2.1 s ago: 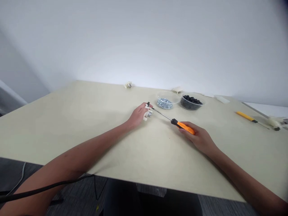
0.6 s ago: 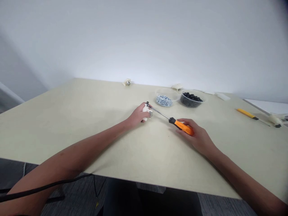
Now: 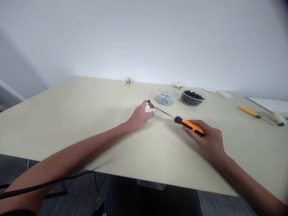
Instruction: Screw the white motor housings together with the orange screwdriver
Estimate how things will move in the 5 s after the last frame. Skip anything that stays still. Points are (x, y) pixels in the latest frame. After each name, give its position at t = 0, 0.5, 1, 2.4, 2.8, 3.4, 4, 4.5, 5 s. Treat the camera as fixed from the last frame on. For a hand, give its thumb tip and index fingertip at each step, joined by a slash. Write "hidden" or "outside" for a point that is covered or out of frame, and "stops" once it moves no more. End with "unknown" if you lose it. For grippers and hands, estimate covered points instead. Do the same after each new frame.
right hand: (184, 128)/(186, 124) (183, 128)/(183, 128) (183, 128)/(183, 131) (186, 131)/(187, 126) unknown

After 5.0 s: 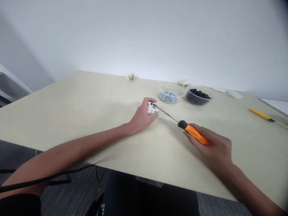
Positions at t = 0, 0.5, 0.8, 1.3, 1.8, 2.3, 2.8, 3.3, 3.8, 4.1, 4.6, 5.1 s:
orange and black screwdriver: (184, 125) (184, 126) (183, 126) (183, 127) (184, 120) (180, 110) (182, 110) (179, 112) (181, 111) stops
white motor housing with black ends: (152, 110) (151, 112) (151, 112) (151, 112) (151, 106) (162, 111) (168, 115) (168, 118) (169, 117) stops
left hand: (154, 116)/(155, 104) (151, 118)/(155, 104) (150, 118)/(155, 104) (150, 118)/(155, 104) (153, 112)/(155, 103) (159, 100)/(159, 102) (165, 106)/(161, 107) (164, 111)/(158, 111) (161, 102)/(160, 109) (162, 106)/(160, 110) (161, 109)/(160, 112) (162, 109)/(162, 113)
right hand: (188, 133)/(187, 127) (185, 131)/(184, 128) (184, 132)/(182, 129) (185, 131)/(184, 134) (188, 125)/(185, 127) (174, 116)/(174, 116) (174, 115)/(173, 117) (170, 118)/(173, 121) (172, 118)/(176, 122) (176, 120)/(178, 120) (177, 118)/(179, 121) (176, 120)/(182, 125)

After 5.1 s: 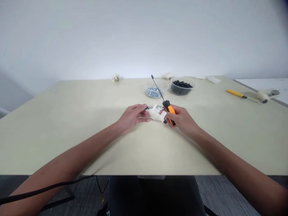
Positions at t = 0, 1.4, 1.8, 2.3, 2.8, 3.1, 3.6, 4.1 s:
orange and black screwdriver: (167, 104) (161, 108) (166, 106) (168, 106) stops
white motor housing with black ends: (157, 113) (153, 119) (159, 115) (160, 115) (161, 117) stops
left hand: (147, 106)/(148, 109) (145, 116)/(144, 116) (151, 114)/(148, 109) (152, 117)/(148, 113) (153, 118)/(147, 115) (153, 118)/(149, 117) (153, 119)/(148, 117) (150, 121)/(151, 116)
right hand: (162, 114)/(168, 117) (156, 118)/(161, 118) (162, 114)/(162, 115) (162, 114)/(162, 115) stops

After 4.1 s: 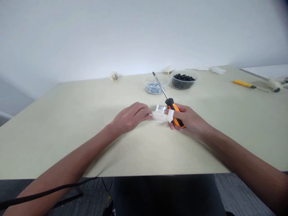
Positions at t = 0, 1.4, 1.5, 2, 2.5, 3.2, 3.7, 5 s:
orange and black screwdriver: (171, 103) (171, 103) (171, 103) (176, 97) (170, 103) (165, 108) (165, 108) (167, 108)
white motor housing with black ends: (162, 115) (164, 115) (165, 115) (163, 108) (135, 102) (126, 100) (126, 100) (129, 102)
left hand: (151, 119)/(151, 114) (157, 120)/(151, 115) (156, 121)/(151, 115) (157, 113)/(153, 105) (143, 103)/(140, 96) (138, 101)/(137, 92) (139, 101)/(137, 94) (140, 103)/(139, 97)
right hand: (164, 113)/(165, 114) (165, 112)/(167, 115) (166, 113)/(167, 115) (166, 107)/(167, 109) (163, 111)/(163, 106) (165, 112)/(168, 115) (166, 112)/(168, 114) (167, 115)/(170, 109)

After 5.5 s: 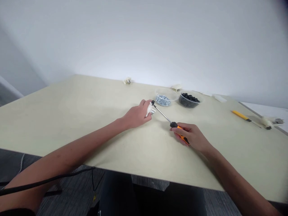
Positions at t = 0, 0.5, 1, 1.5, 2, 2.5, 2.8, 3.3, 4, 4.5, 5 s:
orange and black screwdriver: (174, 125) (173, 119) (171, 122) stops
white motor housing with black ends: (150, 109) (142, 99) (81, 98) (77, 100) stops
left hand: (151, 113)/(152, 102) (142, 102)/(139, 92) (84, 95)/(81, 95) (112, 98)/(111, 102) (198, 134)/(194, 152) (209, 143)/(212, 153) (213, 148)/(204, 153) (213, 151)/(199, 155) (214, 149)/(200, 151) (198, 140)/(188, 143) (209, 146)/(194, 149)
right hand: (173, 128)/(180, 137) (173, 123)/(175, 129) (174, 127)/(174, 123) (177, 125)/(174, 118) (212, 158)/(216, 149) (215, 146)/(215, 147) (220, 148)/(216, 151) (208, 144)/(205, 148) (205, 139)/(201, 144) (203, 142)/(196, 142) (194, 142)/(193, 145)

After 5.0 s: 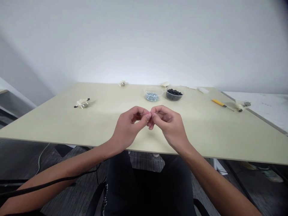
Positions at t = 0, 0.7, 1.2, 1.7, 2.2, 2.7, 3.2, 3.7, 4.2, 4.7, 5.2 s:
left hand: (152, 114)/(150, 118) (141, 114)/(139, 120) (146, 115)/(145, 120) (149, 113)/(150, 119) (150, 112)/(151, 117) (155, 101)/(155, 107) (154, 87)/(154, 89) (154, 96)/(154, 96) (156, 92)/(154, 91) (154, 91)/(154, 91) (156, 88)/(156, 90)
right hand: (149, 114)/(150, 117) (150, 119)/(151, 121) (151, 118)/(151, 117) (153, 116)/(150, 116) (153, 113)/(151, 113) (155, 103)/(154, 104) (168, 98)/(167, 98) (170, 91)/(172, 91) (172, 87)/(174, 88) (189, 84)/(190, 82) unknown

